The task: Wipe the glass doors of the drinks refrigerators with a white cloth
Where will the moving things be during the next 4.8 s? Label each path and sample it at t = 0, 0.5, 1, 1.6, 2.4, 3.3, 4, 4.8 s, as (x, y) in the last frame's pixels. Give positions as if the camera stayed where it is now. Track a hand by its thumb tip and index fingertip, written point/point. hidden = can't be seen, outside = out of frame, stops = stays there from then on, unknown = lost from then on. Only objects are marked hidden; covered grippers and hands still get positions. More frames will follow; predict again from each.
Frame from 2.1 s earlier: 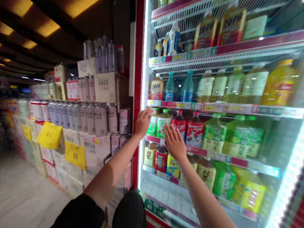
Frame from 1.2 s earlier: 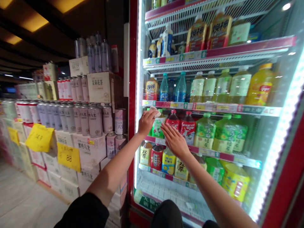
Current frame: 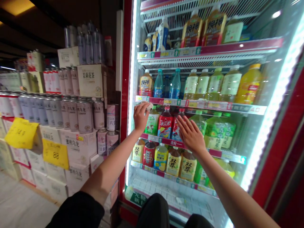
white cloth: (149, 106) (152, 105) (155, 104) (159, 104) (161, 109) (166, 105) (171, 111) (181, 104)
left hand: (146, 110)/(151, 103) (150, 109)/(154, 102) (152, 108)/(157, 101) (155, 108)/(162, 102) (160, 114)/(165, 109) (163, 109)/(171, 103) (167, 114)/(175, 110) (179, 108)/(186, 103)
right hand: (179, 131)/(177, 119) (179, 131)/(177, 119) (179, 131)/(177, 120) (179, 131)/(177, 120) (180, 131)/(178, 120) (179, 131)/(178, 120) (180, 131)/(179, 120) (196, 128)/(196, 116)

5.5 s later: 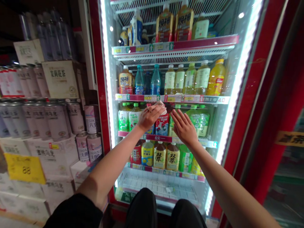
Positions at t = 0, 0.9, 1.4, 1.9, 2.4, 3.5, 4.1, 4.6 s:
white cloth: (160, 108) (164, 100) (164, 99) (163, 101) (167, 103) (176, 99) (180, 98) (186, 97)
left hand: (159, 112)/(166, 109) (160, 104)/(166, 98) (160, 103)/(166, 98) (159, 104)/(166, 100) (163, 106)/(170, 102) (172, 103)/(180, 98) (176, 102)/(184, 98) (181, 100)/(190, 96)
right hand: (175, 125)/(172, 114) (175, 125)/(173, 114) (176, 126)/(173, 115) (182, 128)/(177, 119) (184, 129)/(181, 119) (183, 130)/(182, 119) (187, 131)/(184, 121) (195, 128)/(195, 117)

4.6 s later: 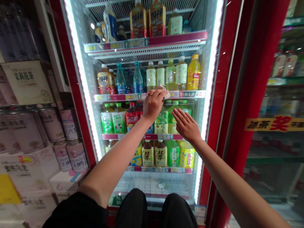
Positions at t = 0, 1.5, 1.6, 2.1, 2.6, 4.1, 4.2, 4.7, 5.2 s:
white cloth: (164, 93) (166, 95) (170, 91) (174, 90) (179, 92) (195, 100) (190, 96) (193, 104) (210, 101)
left hand: (160, 97)/(168, 92) (163, 100)/(170, 95) (167, 97)/(174, 92) (173, 96)/(178, 92) (174, 100)/(183, 97) (190, 105)/(197, 104) (185, 101)/(193, 100) (190, 110)/(197, 107) (205, 108)/(212, 106)
right hand: (177, 123)/(173, 113) (179, 124)/(175, 114) (179, 124)/(174, 114) (181, 124)/(177, 113) (185, 125)/(182, 114) (199, 129)/(197, 119) (199, 130)/(198, 120) stops

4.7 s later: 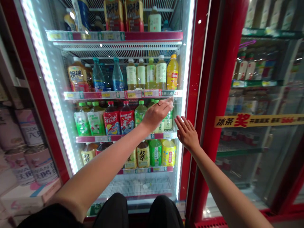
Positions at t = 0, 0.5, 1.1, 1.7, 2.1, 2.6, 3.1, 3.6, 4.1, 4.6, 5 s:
white cloth: (170, 103) (185, 100) (195, 98) (195, 102) (196, 101) (192, 97) (186, 101) (178, 112) (177, 109) stops
left hand: (167, 109)/(173, 107) (181, 107)/(187, 105) (191, 105)/(195, 103) (191, 108)/(195, 108) (193, 108)/(196, 108) (188, 104)/(193, 104) (176, 110)/(190, 96) (146, 126)/(156, 118) (147, 126)/(156, 119) (146, 126)/(156, 119) (145, 126)/(152, 114)
right hand: (178, 129)/(175, 120) (178, 130)/(176, 120) (178, 130)/(172, 120) (187, 141)/(185, 130) (180, 141)/(184, 127) (185, 137)/(187, 123) (183, 106)/(186, 101) (183, 113)/(177, 108) (178, 109)/(176, 104) stops

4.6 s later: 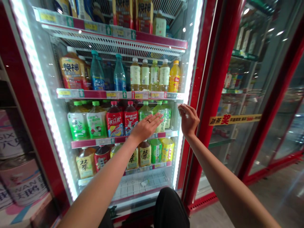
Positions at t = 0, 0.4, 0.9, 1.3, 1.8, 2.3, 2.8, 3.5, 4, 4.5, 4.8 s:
white cloth: (182, 111) (183, 111) (182, 112) (175, 112) (172, 113) (167, 114) (166, 112) (168, 109) (166, 110) (162, 108) (157, 112)
left hand: (153, 126)/(164, 118) (152, 125)/(162, 114) (152, 127)/(161, 115) (152, 127)/(162, 115) (151, 127)/(162, 115) (152, 127)/(162, 117) (153, 126)/(161, 117) (152, 125)/(161, 117) (153, 125)/(160, 117) (145, 129)/(152, 121) (142, 129)/(148, 117)
right hand: (182, 110)/(180, 106) (183, 109)/(181, 105) (180, 110)/(179, 104) (174, 113)/(173, 107) (171, 113)/(170, 107) (166, 115)/(164, 109) (165, 114)/(163, 108) (168, 109)/(166, 103) (166, 110)/(164, 105) (162, 109)/(159, 104) (157, 115)/(152, 110)

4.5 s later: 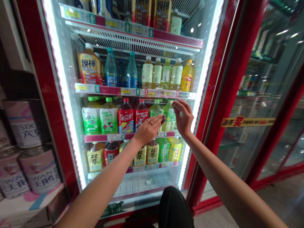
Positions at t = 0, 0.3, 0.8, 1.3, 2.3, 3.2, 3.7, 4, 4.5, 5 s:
white cloth: (176, 106) (171, 111) (172, 111) (170, 113) (161, 112) (165, 106) (169, 108) (168, 114) (160, 115) (152, 115)
left hand: (157, 127)/(164, 119) (154, 127)/(161, 116) (151, 128)/(157, 116) (152, 129)/(159, 116) (146, 130)/(145, 114) stops
right hand: (176, 108)/(173, 102) (171, 113)/(166, 108) (173, 112)/(170, 107) (171, 114)/(165, 113) (163, 113)/(155, 112) (167, 109)/(161, 101) (172, 112)/(167, 103) (169, 119)/(163, 109) (163, 119)/(156, 110) (157, 120)/(149, 109)

